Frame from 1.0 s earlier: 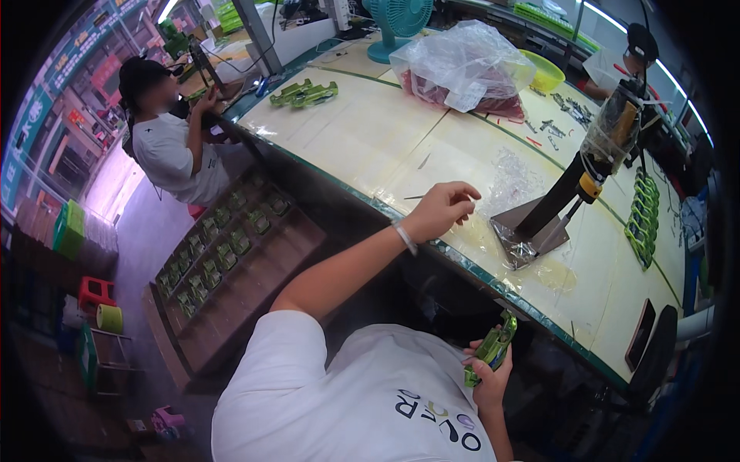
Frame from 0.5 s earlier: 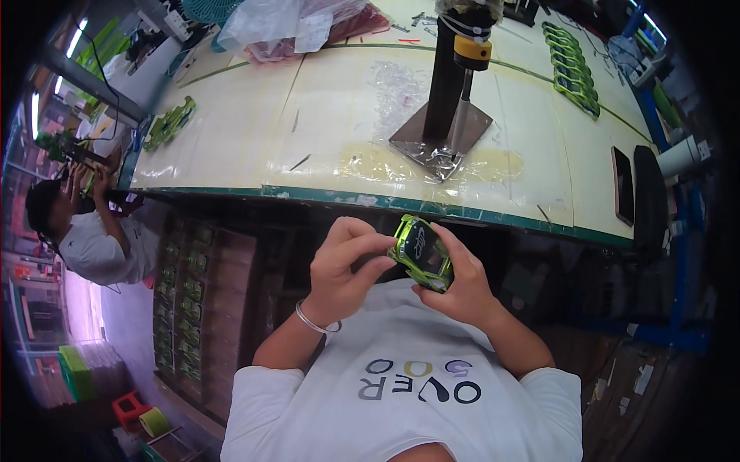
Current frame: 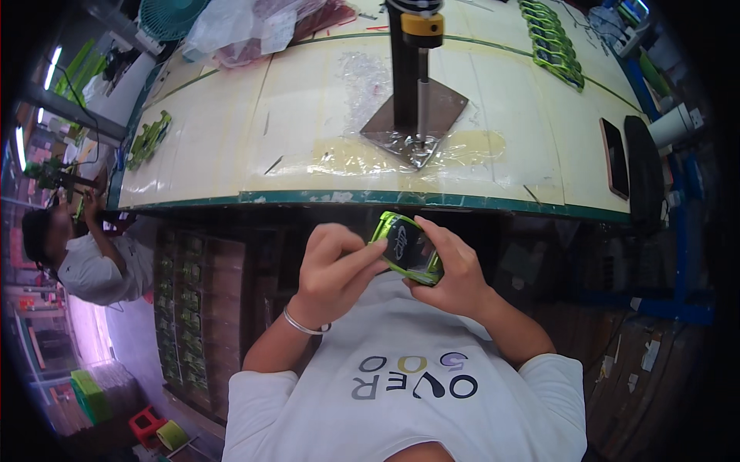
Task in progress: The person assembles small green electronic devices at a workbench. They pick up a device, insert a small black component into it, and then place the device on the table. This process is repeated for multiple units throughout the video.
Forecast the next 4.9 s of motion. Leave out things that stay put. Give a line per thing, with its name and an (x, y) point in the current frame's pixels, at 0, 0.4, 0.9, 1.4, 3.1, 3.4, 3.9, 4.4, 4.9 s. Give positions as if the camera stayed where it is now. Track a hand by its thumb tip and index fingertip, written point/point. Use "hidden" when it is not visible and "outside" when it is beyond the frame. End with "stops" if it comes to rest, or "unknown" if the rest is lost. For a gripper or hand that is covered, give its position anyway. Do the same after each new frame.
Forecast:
green toy car shell: (408, 248) (383, 252) (387, 266) (376, 267) (418, 278) (414, 250) (425, 246) (415, 206) (419, 204)
left hand: (380, 267)/(383, 239) (375, 255)/(370, 234) (369, 244)/(387, 237) (361, 245)/(378, 238) (437, 276)/(444, 259) (434, 274)/(420, 233) (419, 268)/(411, 192) (439, 218)/(413, 143) (435, 203)/(416, 146)
right hand: (413, 278)/(420, 218) (411, 279)/(418, 223) (482, 114)/(481, 108) (514, 119)/(514, 121) (462, 266)/(460, 235) (414, 287)/(428, 254) (457, 214)/(436, 186) (466, 158)/(418, 151) (482, 164)/(437, 148)

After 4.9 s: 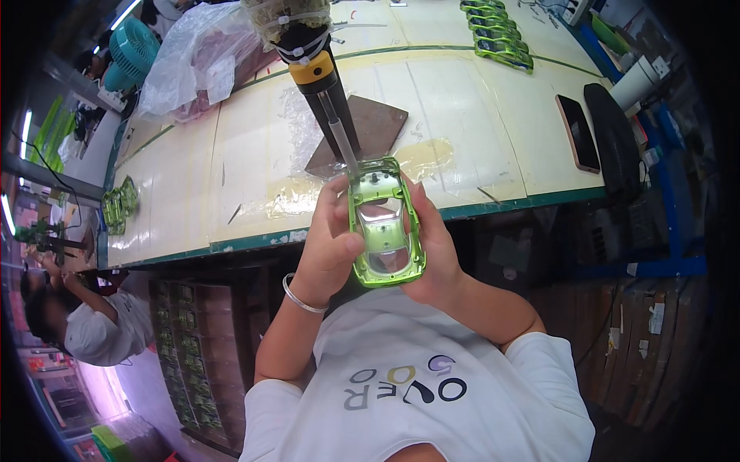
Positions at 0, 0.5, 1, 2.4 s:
green toy car shell: (385, 223) (396, 220) (410, 202) (115, 211)
green toy car shell: (503, 58) (503, 58) (503, 58) (535, 117)
left hand: (364, 239)/(356, 175) (383, 245)/(354, 179) (386, 289)/(334, 188) (376, 273)/(374, 245)
right hand: (420, 182)/(374, 175) (416, 183)/(378, 170) (409, 162)/(364, 187) (535, 125)/(532, 100)

